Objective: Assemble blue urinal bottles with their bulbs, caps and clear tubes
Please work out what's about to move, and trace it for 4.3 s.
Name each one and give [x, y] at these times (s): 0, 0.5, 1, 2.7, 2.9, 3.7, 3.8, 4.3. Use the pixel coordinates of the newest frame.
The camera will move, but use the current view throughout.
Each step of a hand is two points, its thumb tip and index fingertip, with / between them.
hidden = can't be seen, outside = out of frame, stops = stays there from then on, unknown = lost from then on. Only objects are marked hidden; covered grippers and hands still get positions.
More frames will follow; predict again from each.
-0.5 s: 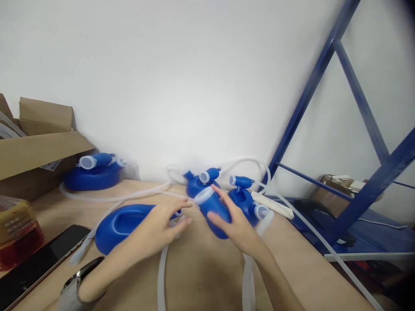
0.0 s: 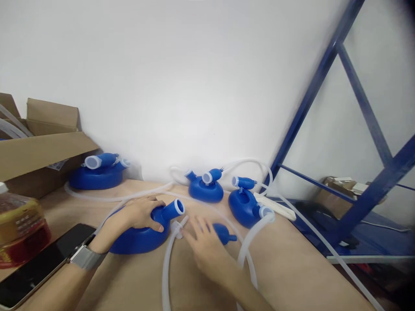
blue urinal bottle: [137, 233] [128, 232] [130, 235] hidden [130, 238] stops
clear tube with connector cap: [166, 272] [192, 281] [235, 252] [202, 262] [209, 274] [209, 285] [210, 282] [203, 282]
left hand: [161, 228]/[165, 206] [155, 225]/[161, 200] [154, 234]/[163, 208] unknown
right hand: [196, 251]/[180, 230] [180, 243]/[179, 243] [203, 201]/[197, 197] [168, 220]/[175, 211] [168, 219]/[175, 208] [163, 221]/[176, 206] [165, 220]/[176, 206] [164, 209]/[173, 203]

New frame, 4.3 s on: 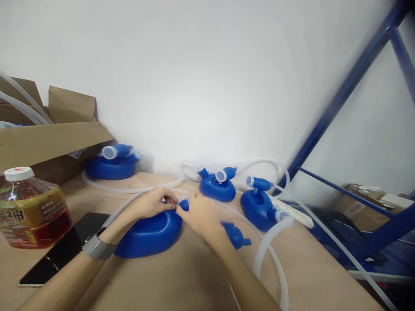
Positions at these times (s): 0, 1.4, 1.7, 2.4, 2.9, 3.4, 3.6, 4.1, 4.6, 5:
blue urinal bulb with handle: [233, 236] [222, 237] [225, 217] [259, 175] [274, 175] [281, 176] [283, 178] [281, 181] [259, 189] [263, 196]
blue urinal bottle: [148, 234] [159, 225] stops
clear tube with connector cap: [233, 295] [219, 264] [213, 262] [198, 184] [210, 207] [200, 177] [203, 180] [204, 181] [213, 197] [168, 196]
left hand: [175, 206]/[178, 207] [145, 192]/[139, 194] [146, 185]/[144, 183] [176, 180]/[179, 175] [199, 207]/[204, 195] [186, 178]/[188, 179] [189, 180]/[190, 181] [190, 181]/[189, 181] [210, 199]/[220, 189] [214, 202]/[225, 196]
right hand: [179, 206]/[188, 200] [224, 258]/[215, 223] [215, 217]/[217, 199] [270, 170]/[267, 160] [290, 172]/[284, 161] [302, 175]/[288, 165] [302, 177]/[294, 165] [291, 181]/[304, 166] [269, 188]/[275, 169] [270, 197]/[281, 171]

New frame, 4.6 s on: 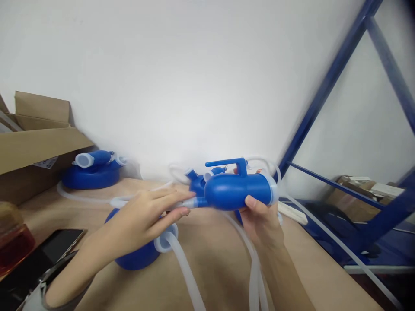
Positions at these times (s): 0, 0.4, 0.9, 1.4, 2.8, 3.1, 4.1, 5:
blue urinal bulb with handle: [237, 191] [242, 199] [238, 198] [253, 182] [249, 196] [240, 198] [241, 191] [239, 206]
clear tube with connector cap: [185, 204] [128, 208] [135, 212] [163, 177] [157, 202] [155, 203] [155, 199] [121, 208]
left hand: [181, 207]/[195, 194] [187, 209]/[200, 201] [191, 214]/[203, 204] [192, 207]/[198, 201] [205, 211]/[198, 235] [211, 216]/[196, 241] [199, 213]/[189, 235] [180, 215]/[185, 224]
right hand: [246, 189]/[256, 166] [245, 200]/[261, 168] [243, 197]/[255, 172] [268, 180]/[267, 166] [258, 203]/[273, 175] [250, 205]/[267, 178] [253, 192]/[266, 170] [252, 209]/[264, 180]

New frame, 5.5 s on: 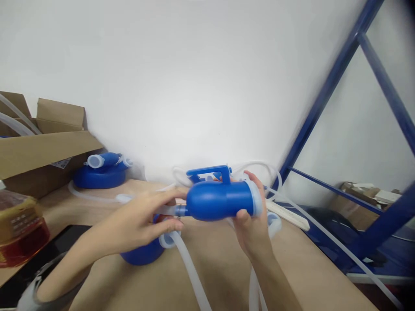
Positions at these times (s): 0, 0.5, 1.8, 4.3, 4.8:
blue urinal bulb with handle: [219, 200] [163, 183] [177, 168] stops
blue urinal bottle: [143, 251] [138, 235] [165, 210] [165, 187] [165, 187]
clear tube with connector cap: [163, 210] [188, 205] [136, 278] [135, 253] [132, 254]
left hand: [180, 214]/[187, 202] [142, 178]/[137, 194] unknown
right hand: [236, 207]/[243, 174] [157, 267]/[152, 233] [150, 268]/[159, 216] [149, 290]/[145, 261] [158, 279]/[154, 248]

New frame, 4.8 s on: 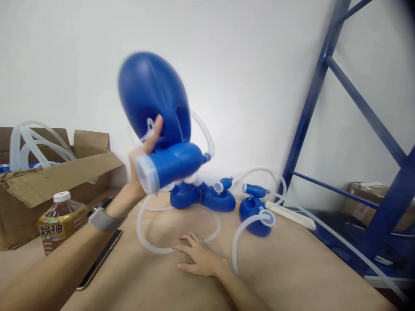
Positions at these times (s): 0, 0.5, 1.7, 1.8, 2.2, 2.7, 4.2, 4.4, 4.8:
clear tube with connector cap: [156, 250] [143, 187] stops
blue urinal bottle: hidden [197, 195] [190, 229] [191, 226] [193, 222] stops
blue urinal bulb with handle: hidden [194, 213] [189, 200] [185, 197] [199, 207] [196, 196] [203, 208] [211, 203] [208, 201]
clear tube with connector cap: hidden [148, 227] [143, 222] [144, 221] [146, 214] stops
translucent white cap: hidden [170, 216] [178, 202] [174, 197] [191, 216] [185, 191] [189, 206] [176, 218] [167, 226]
right hand: [177, 274]/[172, 248] [220, 230]/[217, 215] [198, 219]/[197, 215] [199, 219]/[198, 218] [202, 221]/[201, 200] [205, 209]/[201, 189] [210, 219]/[200, 202] [217, 213]/[207, 194] [215, 208]/[203, 191]

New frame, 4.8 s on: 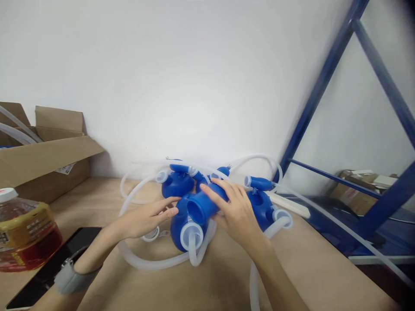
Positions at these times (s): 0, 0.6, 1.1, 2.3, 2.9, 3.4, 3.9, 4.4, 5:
blue urinal bulb with handle: [207, 203] [188, 190] [186, 192] [216, 235] [167, 195] [149, 206] [134, 215] stops
clear tube with connector cap: [128, 255] [186, 146] [180, 158] [210, 130] [216, 131] [140, 202] [141, 261] [140, 269] [147, 268]
left hand: [172, 211]/[178, 204] [176, 206]/[173, 179] [175, 202]/[174, 192] [203, 231]/[202, 220] [155, 204]/[172, 184] unknown
right hand: [213, 203]/[199, 186] [224, 185]/[214, 194] [218, 188]/[212, 195] [258, 179]/[254, 177] [264, 178]/[267, 177] [193, 214]/[188, 216] [179, 243]/[174, 212] [188, 223]/[184, 230] [191, 223]/[190, 223]

